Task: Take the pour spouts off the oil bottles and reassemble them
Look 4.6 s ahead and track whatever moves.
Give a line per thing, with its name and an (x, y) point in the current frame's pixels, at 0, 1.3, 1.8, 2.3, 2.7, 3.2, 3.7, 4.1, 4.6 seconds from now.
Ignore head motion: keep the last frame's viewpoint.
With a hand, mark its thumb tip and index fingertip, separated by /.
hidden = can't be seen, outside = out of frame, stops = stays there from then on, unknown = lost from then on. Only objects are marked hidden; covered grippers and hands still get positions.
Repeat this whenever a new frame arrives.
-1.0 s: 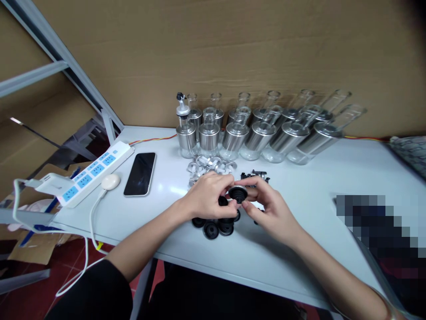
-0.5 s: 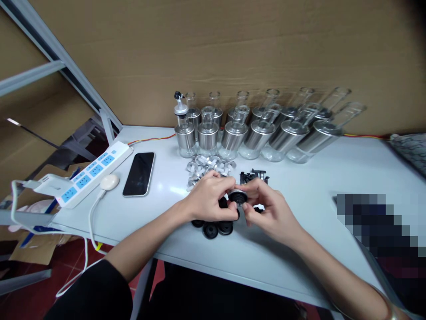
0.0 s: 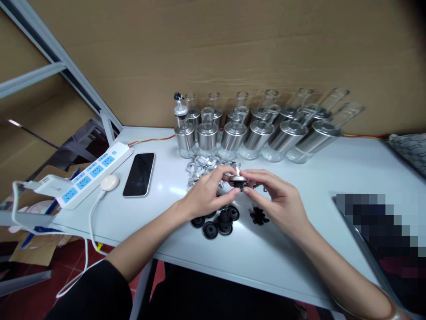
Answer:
silver pour spout with black base: (238, 180) (234, 181) (240, 186) (240, 186) (240, 186) (239, 186) (245, 189) (248, 191) (253, 189)
small black spout flip cap: hidden (252, 170) (248, 172) (249, 173) (249, 173) (248, 175) (251, 175) (258, 176) (266, 177)
left hand: (237, 191)/(238, 177) (240, 191)/(241, 168) (244, 199)/(248, 164) (245, 199)/(251, 165) (245, 199)/(250, 165) (244, 200)/(249, 168) (250, 204)/(250, 160) (250, 206)/(257, 168) (242, 190)/(249, 163)
right hand: (246, 188)/(238, 177) (256, 177)/(258, 180) (251, 182)/(257, 187) (253, 181)/(257, 185) (252, 183)/(257, 187) (249, 186)/(254, 190) (258, 184)/(241, 179) (252, 189)/(237, 181) (270, 174)/(257, 182)

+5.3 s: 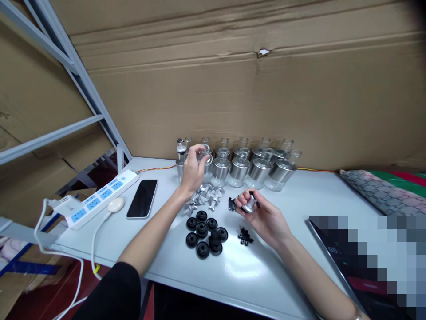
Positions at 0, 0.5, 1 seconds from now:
small black spout flip cap: (252, 195) (249, 187) (252, 185)
glass oil bottle with steel sleeve: (205, 165) (223, 220) (227, 245)
left hand: (206, 154)/(203, 148) (228, 177)/(218, 173) (239, 204)/(232, 191)
right hand: (252, 189)/(250, 199) (247, 193)/(254, 185) (254, 193)/(256, 189)

